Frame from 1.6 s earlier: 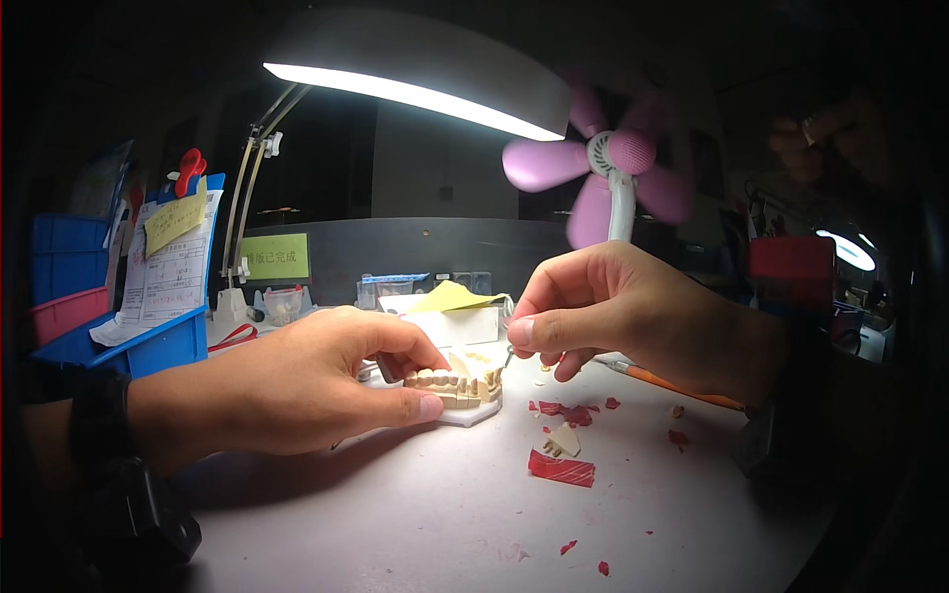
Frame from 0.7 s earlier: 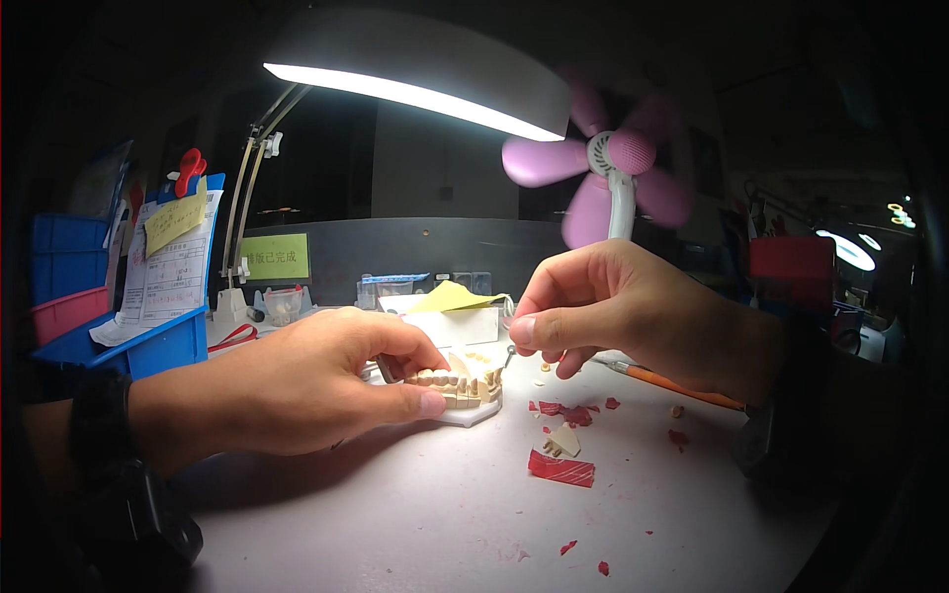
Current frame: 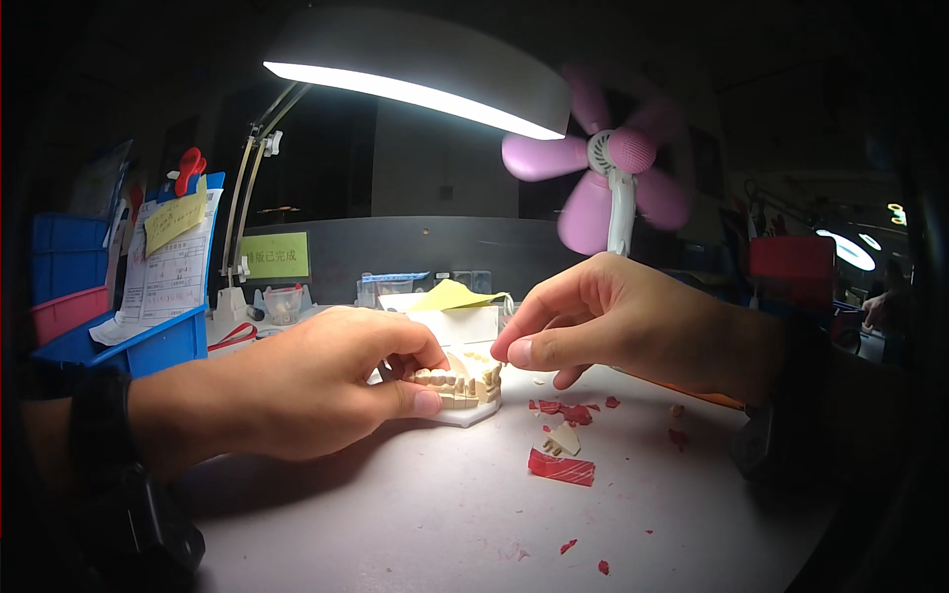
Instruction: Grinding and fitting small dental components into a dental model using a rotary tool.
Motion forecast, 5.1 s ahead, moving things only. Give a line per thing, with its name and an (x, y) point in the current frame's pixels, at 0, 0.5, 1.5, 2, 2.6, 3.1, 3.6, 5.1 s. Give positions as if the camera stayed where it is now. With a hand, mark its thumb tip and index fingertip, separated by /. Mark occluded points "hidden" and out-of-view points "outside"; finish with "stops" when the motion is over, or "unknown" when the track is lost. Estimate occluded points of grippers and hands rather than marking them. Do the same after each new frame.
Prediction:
plaster dental arch model on white base: (460, 387) (460, 385) (461, 385) (464, 384) (445, 345) (430, 342) (436, 365) (355, 291)
plaster die segment with metal pins: (562, 439) (562, 439) (562, 439) (562, 439) (562, 439) (562, 439) (562, 439) (582, 261)
left hand: (447, 403)/(433, 389) (449, 409)/(425, 393) (448, 400)/(426, 385) (454, 401)/(421, 383) (437, 370)/(408, 351) (434, 376)/(397, 362) (434, 393)/(399, 379) (357, 296)/(337, 315)
right hand: (514, 361)/(500, 363) (512, 366)/(498, 366) (512, 370)/(499, 368) (517, 370)/(500, 366) (581, 352)/(578, 348) (678, 425)/(679, 418) (546, 365)/(556, 374) (593, 255)/(597, 288)

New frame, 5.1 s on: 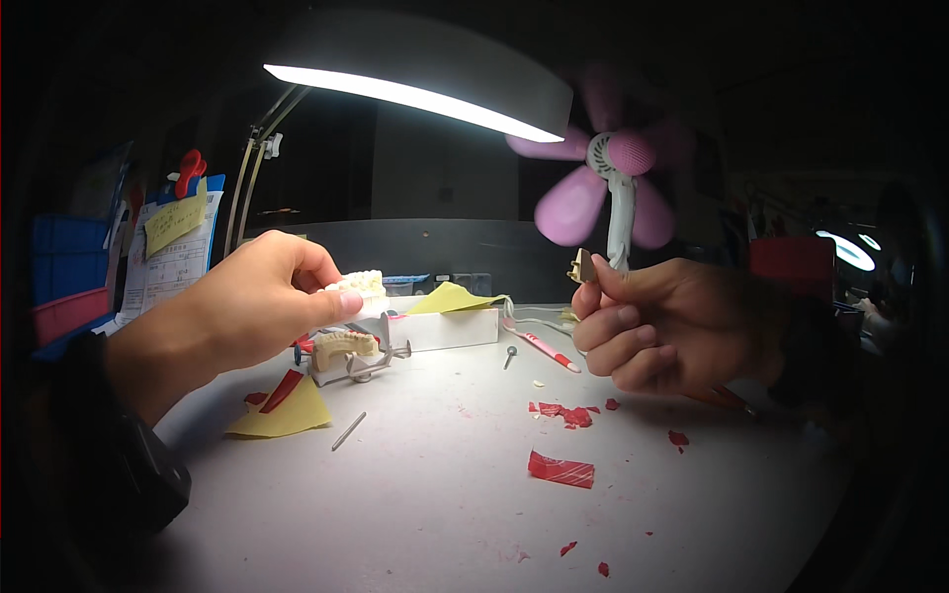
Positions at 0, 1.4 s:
plaster dental arch model on white base: (356, 295) (409, 296)
plaster die segment with metal pins: (583, 267) (603, 257)
left hand: (358, 300)/(338, 319) (404, 344)/(397, 298)
right hand: (593, 261)/(598, 294) (620, 246)/(631, 267)

